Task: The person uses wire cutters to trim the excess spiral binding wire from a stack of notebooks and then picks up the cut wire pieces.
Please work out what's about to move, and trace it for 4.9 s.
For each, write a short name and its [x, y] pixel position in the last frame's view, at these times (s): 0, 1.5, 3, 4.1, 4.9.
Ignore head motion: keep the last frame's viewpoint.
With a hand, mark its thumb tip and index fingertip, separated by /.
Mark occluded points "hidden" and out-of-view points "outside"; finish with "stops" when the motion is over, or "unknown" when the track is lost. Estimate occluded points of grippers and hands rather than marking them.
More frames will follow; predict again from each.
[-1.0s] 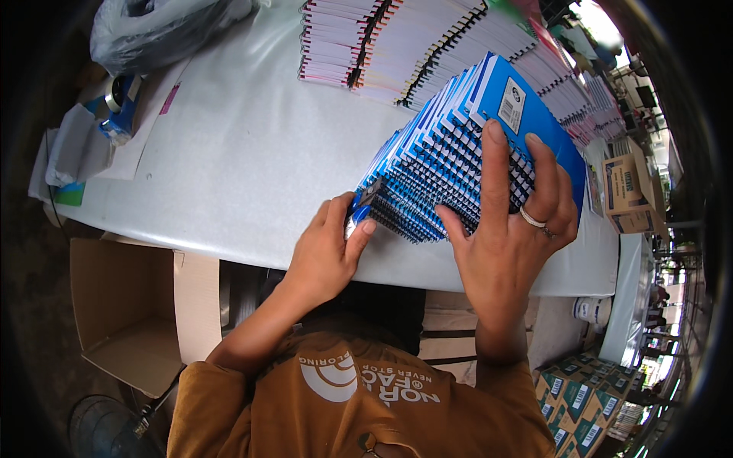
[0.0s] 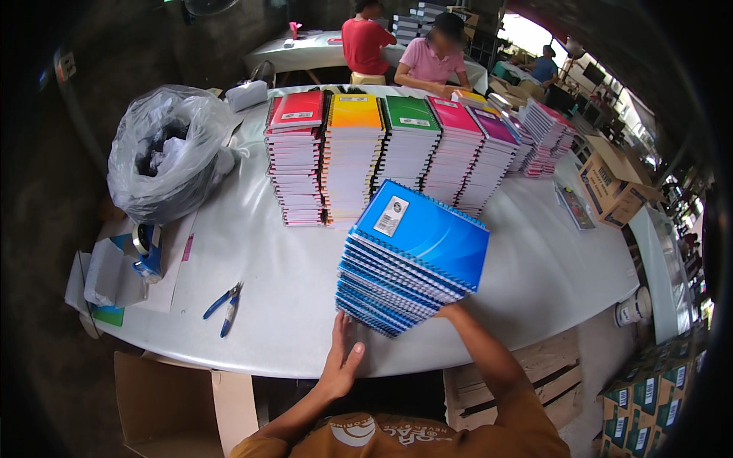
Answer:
stack of blue spiral notebooks: [407, 261] [231, 164] [247, 152] [251, 172] [251, 172]
blue-handled wire cutters: [227, 306] [227, 306] hidden [224, 275] [209, 271]
left hand: [360, 344]/[339, 315] [209, 204]/[220, 195] [228, 195]/[246, 189] [240, 287]/[229, 267] [198, 282]/[185, 269]
right hand: [404, 319]/[404, 276] [252, 250]/[270, 213] [252, 245]/[268, 222] [370, 327]/[367, 298] [465, 303]/[479, 280]

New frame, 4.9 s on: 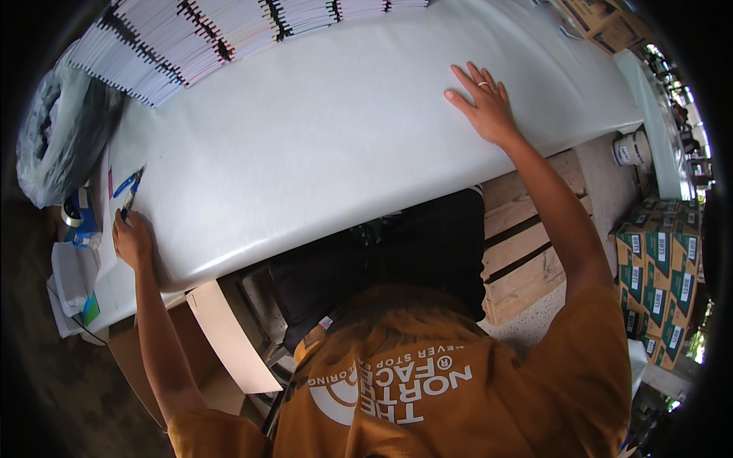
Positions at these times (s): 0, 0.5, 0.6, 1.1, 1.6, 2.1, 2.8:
left hand: [132, 212]/[117, 209] [135, 222]/[116, 220] [143, 228]/[121, 227] [170, 229]/[144, 231] [170, 220]/[147, 225] [168, 216]/[145, 222] [93, 262]/[84, 266]
right hand: [448, 96]/[458, 69] [452, 109]/[458, 77] [453, 113]/[457, 81] [456, 128]/[457, 94] [456, 129]/[443, 98] [447, 121]/[433, 92] unknown

